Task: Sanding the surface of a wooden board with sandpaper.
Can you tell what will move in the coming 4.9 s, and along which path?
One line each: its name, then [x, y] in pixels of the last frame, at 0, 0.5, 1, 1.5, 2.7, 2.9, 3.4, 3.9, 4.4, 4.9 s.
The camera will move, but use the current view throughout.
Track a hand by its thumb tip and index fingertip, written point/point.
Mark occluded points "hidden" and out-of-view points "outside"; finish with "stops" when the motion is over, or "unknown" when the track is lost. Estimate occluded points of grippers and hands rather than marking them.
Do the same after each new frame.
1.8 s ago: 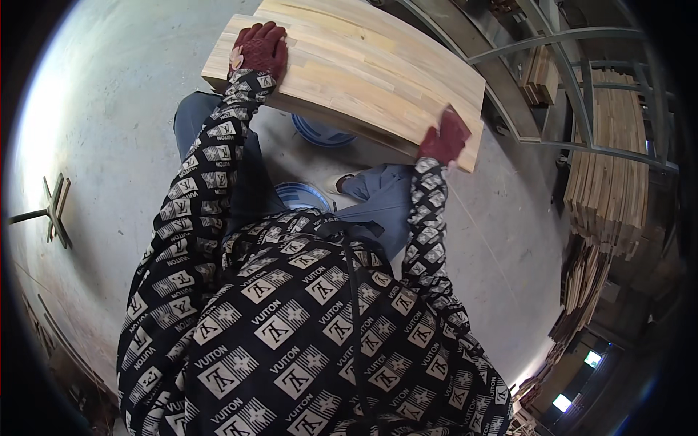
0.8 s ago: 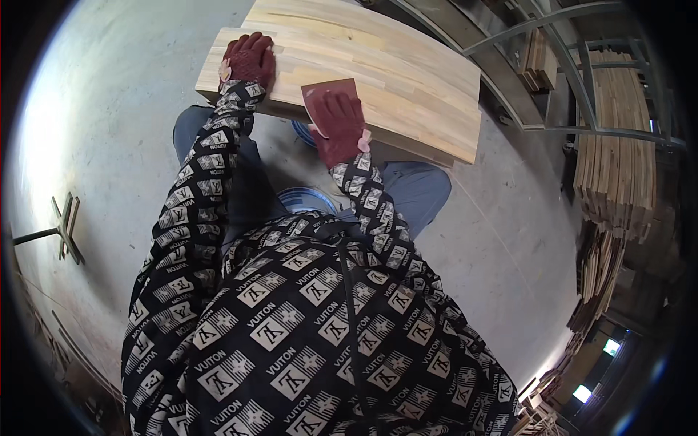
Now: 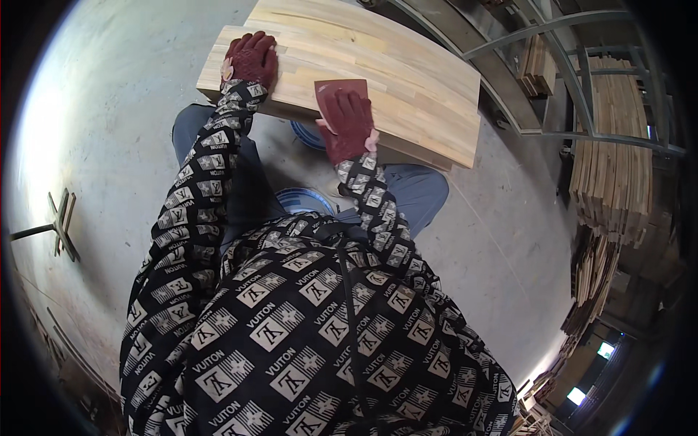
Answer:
reddish-brown sandpaper sheet: [342, 104] [433, 114] [450, 126] [329, 104] [474, 136] [365, 94] [473, 130] [408, 85] [386, 77] [473, 145]
right hand: [330, 124]/[339, 95] [419, 118]/[427, 105] [433, 131]/[445, 117] [317, 126]/[322, 98] [454, 125]/[464, 115] [354, 111]/[363, 86] [457, 124]/[467, 113] [379, 95]/[383, 75] [372, 92]/[381, 76] [453, 140]/[462, 128]

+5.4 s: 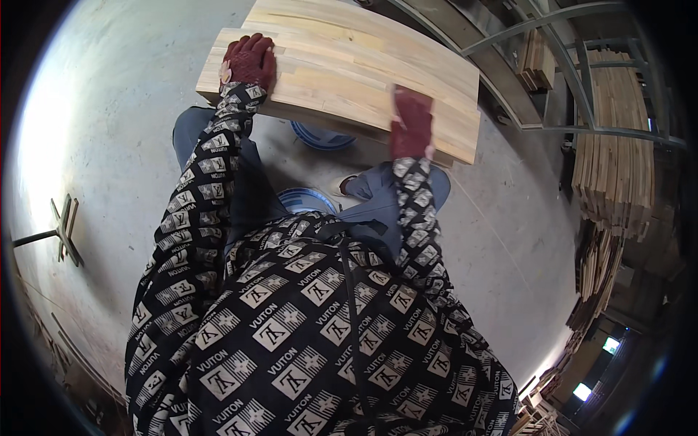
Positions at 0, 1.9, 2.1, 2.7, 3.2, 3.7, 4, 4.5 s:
reddish-brown sandpaper sheet: [412, 109] [418, 112] [347, 103] [384, 89] [477, 118] [391, 72] [464, 103] [431, 109]
right hand: [395, 119]/[402, 100] [406, 131]/[413, 108] [330, 123]/[338, 96] [362, 102]/[372, 79] [462, 114]/[469, 102] [373, 87]/[382, 64] [441, 101]/[451, 87] [407, 119]/[417, 98]

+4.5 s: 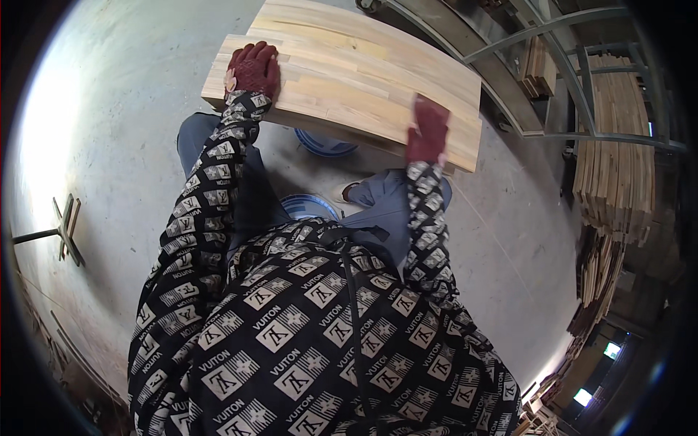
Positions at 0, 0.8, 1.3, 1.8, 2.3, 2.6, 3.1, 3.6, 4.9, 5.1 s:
reddish-brown sandpaper sheet: [431, 117] [456, 142] [353, 111] [431, 114] [464, 119] [382, 94] [355, 93] [338, 92] [380, 95] [287, 71]
left hand: [272, 58]/[272, 49] [267, 59]/[267, 50] [266, 60]/[265, 50] [279, 53]/[279, 44] [267, 60]/[266, 51] [271, 60]/[269, 50] [342, 124]/[359, 98] [348, 145]/[358, 95] [390, 123]/[392, 95] [306, 89]/[306, 63]
right hand: [408, 127]/[417, 106] [437, 149]/[449, 132] [335, 132]/[348, 101] [419, 128]/[432, 110] [448, 120]/[456, 105] [369, 106]/[388, 82] [330, 129]/[330, 100] [349, 105]/[352, 75] [405, 94]/[414, 81] [409, 94]/[416, 81]

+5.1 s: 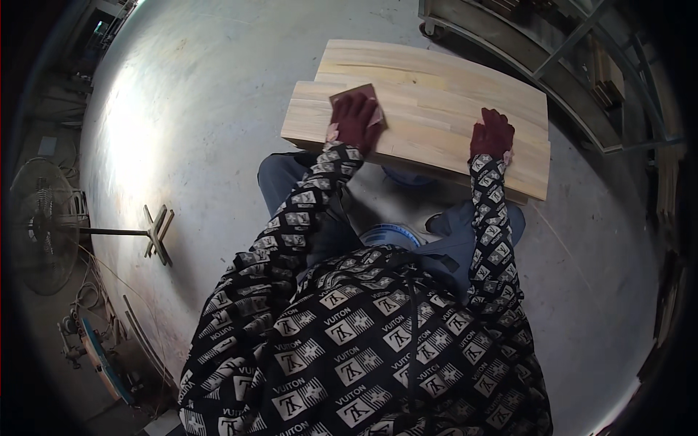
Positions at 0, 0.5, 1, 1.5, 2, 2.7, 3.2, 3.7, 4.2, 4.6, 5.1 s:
reddish-brown sandpaper sheet: [358, 110] [452, 124] [364, 95] [323, 98] [430, 131] [433, 136] [381, 125] [296, 125] [406, 140] [356, 122] [305, 123]
left hand: [377, 126]/[374, 101] [466, 153]/[468, 128] [383, 102]/[376, 87] [348, 103]/[340, 83] [442, 157]/[445, 128] [438, 164]/[447, 135] [404, 139]/[393, 114] [324, 130]/[313, 111] [420, 167]/[424, 137] [386, 137]/[375, 111] [337, 130]/[324, 109]

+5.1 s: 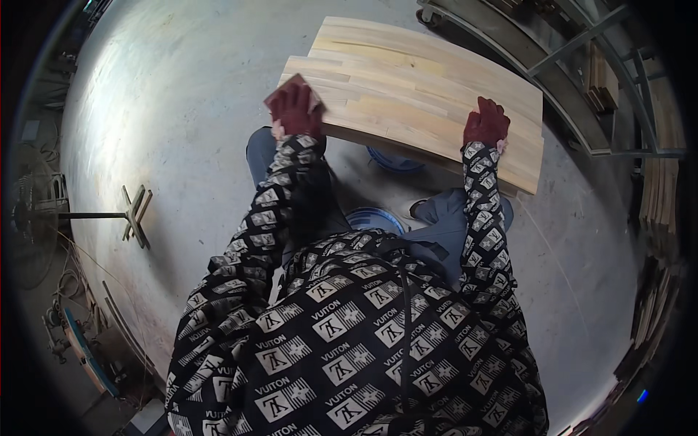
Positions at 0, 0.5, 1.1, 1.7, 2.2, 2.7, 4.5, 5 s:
reddish-brown sandpaper sheet: [294, 99] [426, 122] [440, 110] [343, 76] [320, 82] [426, 114] [293, 103] [343, 108]
left hand: [327, 108]/[315, 86] [434, 145]/[438, 116] [440, 123]/[443, 99] [367, 78]/[354, 62] [344, 91]/[334, 69] [435, 145]/[445, 116] [327, 105]/[313, 85] [363, 125]/[359, 96]

